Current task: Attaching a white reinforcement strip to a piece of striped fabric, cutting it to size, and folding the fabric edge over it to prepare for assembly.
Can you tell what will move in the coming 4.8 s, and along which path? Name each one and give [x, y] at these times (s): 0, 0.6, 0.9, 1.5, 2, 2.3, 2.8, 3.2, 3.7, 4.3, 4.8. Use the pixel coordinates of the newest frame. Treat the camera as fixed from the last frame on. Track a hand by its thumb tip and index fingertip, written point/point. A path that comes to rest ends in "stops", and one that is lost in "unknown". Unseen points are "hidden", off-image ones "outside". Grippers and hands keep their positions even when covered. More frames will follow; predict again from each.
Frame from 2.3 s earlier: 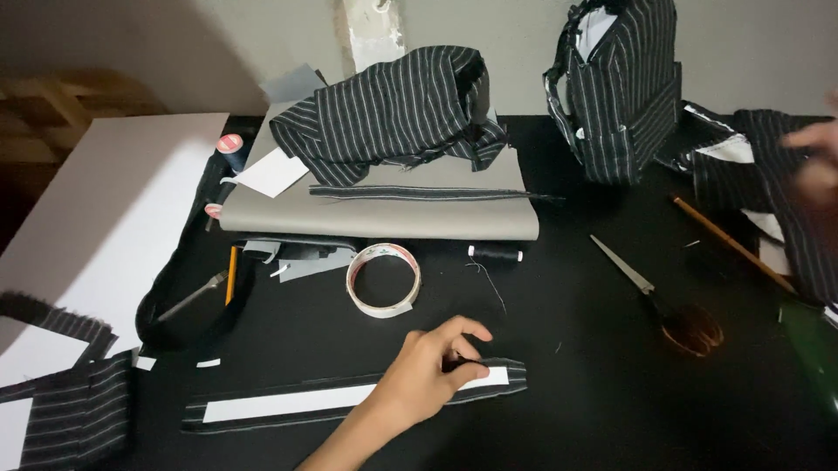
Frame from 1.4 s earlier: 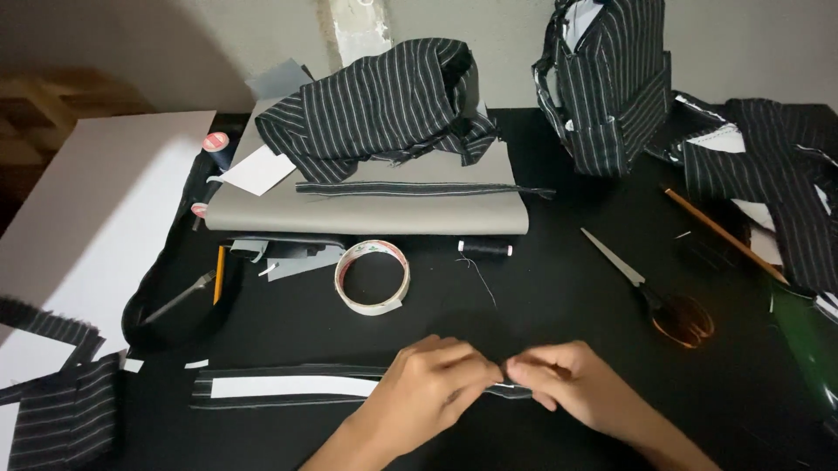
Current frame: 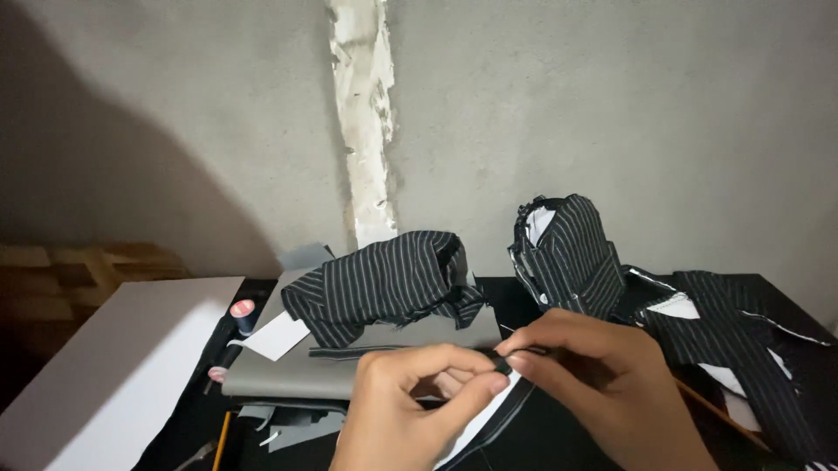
striped fabric strip with white reinforcement: [487, 416] [491, 408] [502, 412] [504, 408] [484, 403] [486, 397] [502, 428] [484, 461] [478, 458] [498, 409] [515, 419]
sewing needle with thread: hidden hidden hidden hidden hidden [549, 342] [545, 387] [514, 421] [517, 426] hidden hidden
left hand: [504, 378]/[502, 383] [501, 372]/[487, 377] [509, 382]/[492, 387] [511, 380]/[502, 380] [495, 370]/[485, 378] [492, 370]/[484, 374] [503, 411]/[492, 417] [499, 436]/[487, 443] [492, 433]/[479, 443] [485, 406]/[470, 416] outside/[499, 438]
right hand: [516, 362]/[505, 351] [512, 357]/[527, 386] [524, 357]/[508, 353] [523, 349]/[506, 349] [592, 313]/[566, 287] [568, 348]/[557, 343] [562, 383]/[551, 386] [526, 421]/[535, 442] [520, 423]/[554, 445] [515, 406]/[538, 441] [543, 455]/[537, 443]

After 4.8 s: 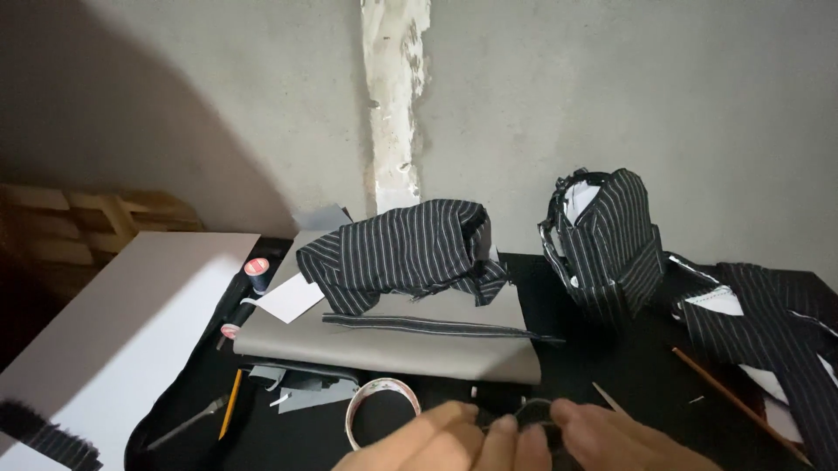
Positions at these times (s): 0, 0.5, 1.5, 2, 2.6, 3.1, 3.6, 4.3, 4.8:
striped fabric strip with white reinforcement: [532, 412] [536, 437] [539, 443] [544, 447] [512, 353] [507, 375] [473, 426] [487, 366] [465, 389]
left hand: outside/[517, 434] outside/[506, 449] outside/[596, 418] [575, 448]/[592, 418] [500, 373]/[499, 365] [526, 402]/[490, 343] [518, 388]/[533, 408] [522, 386]/[523, 396] [487, 408]/[471, 431]
right hand: [557, 449]/[551, 435] outside/[567, 442] outside/[558, 454] [561, 446]/[534, 387] outside/[536, 385] [609, 390]/[554, 354] [569, 440]/[522, 388] [630, 347]/[603, 364] unknown

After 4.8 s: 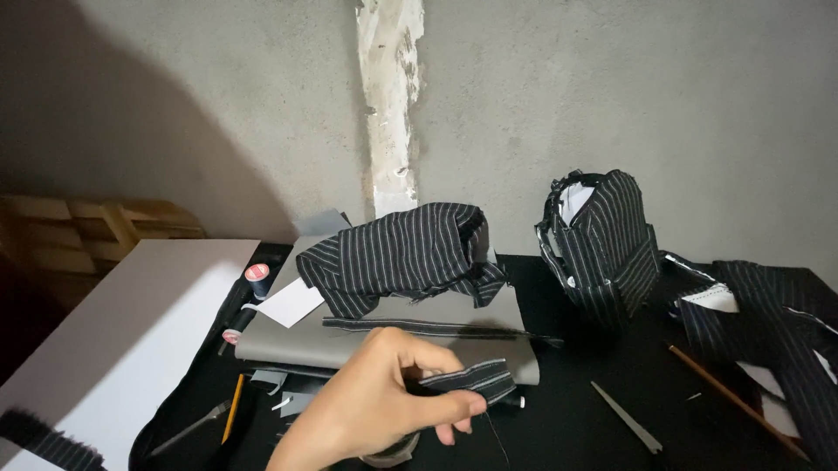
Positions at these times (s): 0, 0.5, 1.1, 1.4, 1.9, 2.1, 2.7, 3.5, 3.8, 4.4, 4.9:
striped fabric strip with white reinforcement: [465, 381] [466, 366] [477, 364] [479, 366] [481, 364] [481, 362] [471, 348] [473, 358] stops
sewing needle with thread: hidden hidden [521, 376] hidden hidden hidden [534, 346] [520, 380] stops
left hand: [486, 399]/[471, 421] [494, 387]/[488, 404] [507, 385]/[510, 395] [507, 384]/[508, 398] [510, 381]/[509, 393] [509, 379]/[508, 388] [495, 363]/[495, 386] [506, 380]/[501, 395] [506, 384]/[500, 398] [500, 380]/[499, 395] [500, 377]/[506, 389]

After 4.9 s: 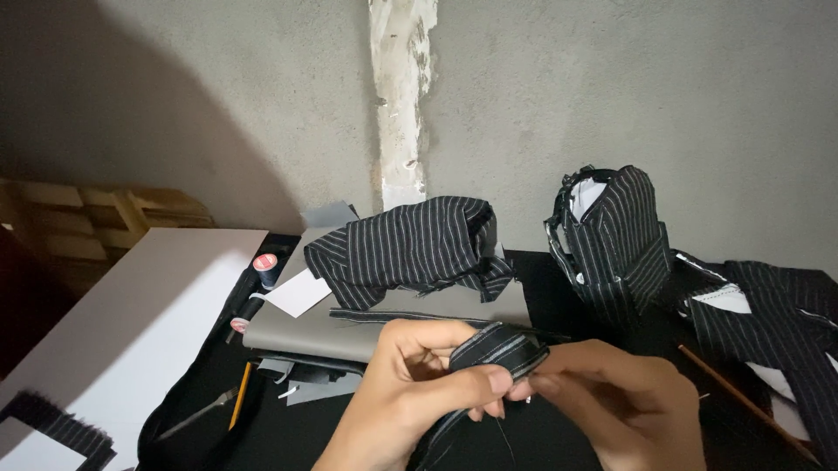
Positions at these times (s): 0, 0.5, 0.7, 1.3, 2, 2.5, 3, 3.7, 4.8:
left hand: [514, 375]/[519, 387] [511, 373]/[510, 389] [511, 372]/[506, 391] [509, 375]/[509, 391] [508, 389]/[507, 396] [509, 382]/[494, 412] [507, 378]/[494, 405] [508, 367]/[509, 379] [510, 381]/[506, 397]
right hand: [535, 376]/[523, 381] [536, 380]/[522, 383] [534, 376]/[520, 383] [536, 379]/[526, 378] [489, 365]/[493, 368] [533, 380]/[535, 362] [521, 383]/[519, 375] [523, 369]/[510, 358] [531, 367]/[521, 370]

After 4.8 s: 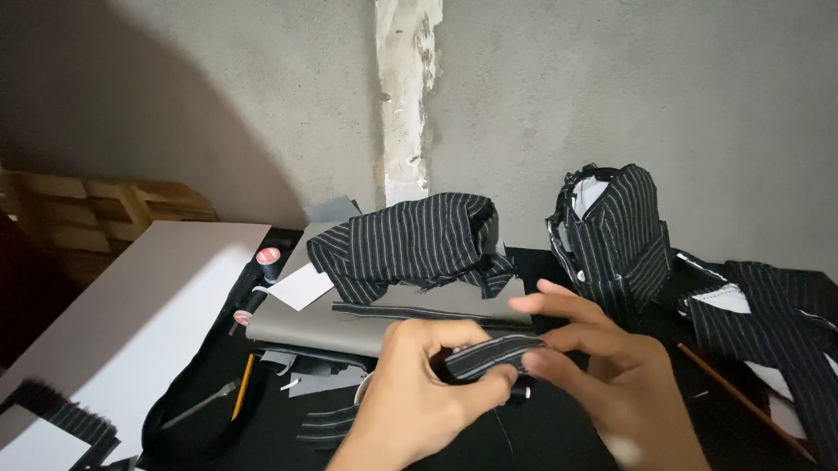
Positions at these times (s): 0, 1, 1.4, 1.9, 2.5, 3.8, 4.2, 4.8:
striped fabric strip with white reinforcement: [486, 356] [480, 342] [475, 332] [470, 333] [470, 332] [478, 343] [460, 327] [473, 338]
left hand: [509, 371]/[505, 386] [500, 361]/[496, 382] [492, 350]/[489, 370] [488, 349]/[486, 371] [490, 350]/[485, 369] [496, 361]/[492, 381] [473, 345]/[474, 360] [489, 361]/[492, 363]
right hand: [530, 358]/[520, 361] [530, 349]/[524, 350] [570, 319]/[548, 303] [568, 330]/[548, 324] [583, 329]/[563, 361] [527, 354]/[520, 354] unknown

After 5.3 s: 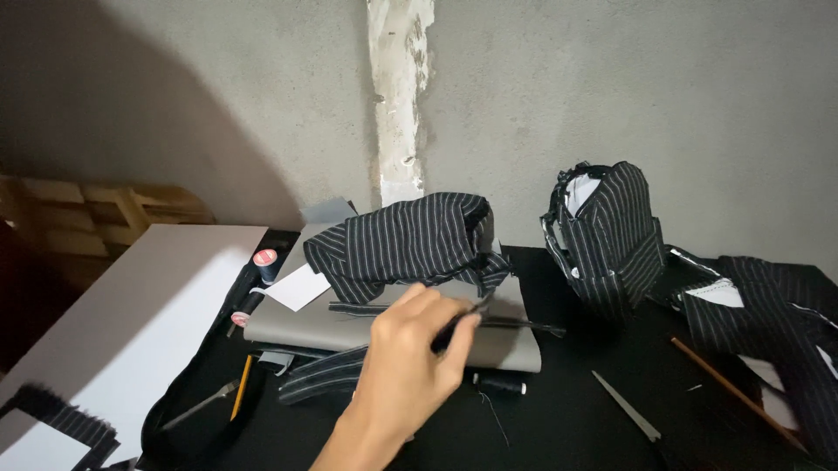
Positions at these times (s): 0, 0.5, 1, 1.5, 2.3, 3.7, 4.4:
striped fabric strip with white reinforcement: [452, 332] [532, 450] [523, 387] [486, 348] [485, 339] [487, 349] [491, 355]
sewing needle with thread: hidden hidden hidden hidden hidden [575, 340] [536, 377]
left hand: [474, 320]/[473, 321] [515, 398]/[521, 399] [510, 358]/[514, 353] [521, 352]/[520, 364] [514, 350]/[517, 360] [516, 368]/[510, 384] [521, 376]/[509, 398]
right hand: [837, 351]/[818, 364] [676, 414]/[637, 419] [659, 372]/[636, 336] [535, 365]/[526, 349] [532, 335]/[526, 353] [586, 346]/[573, 353] [557, 388]/[536, 389]

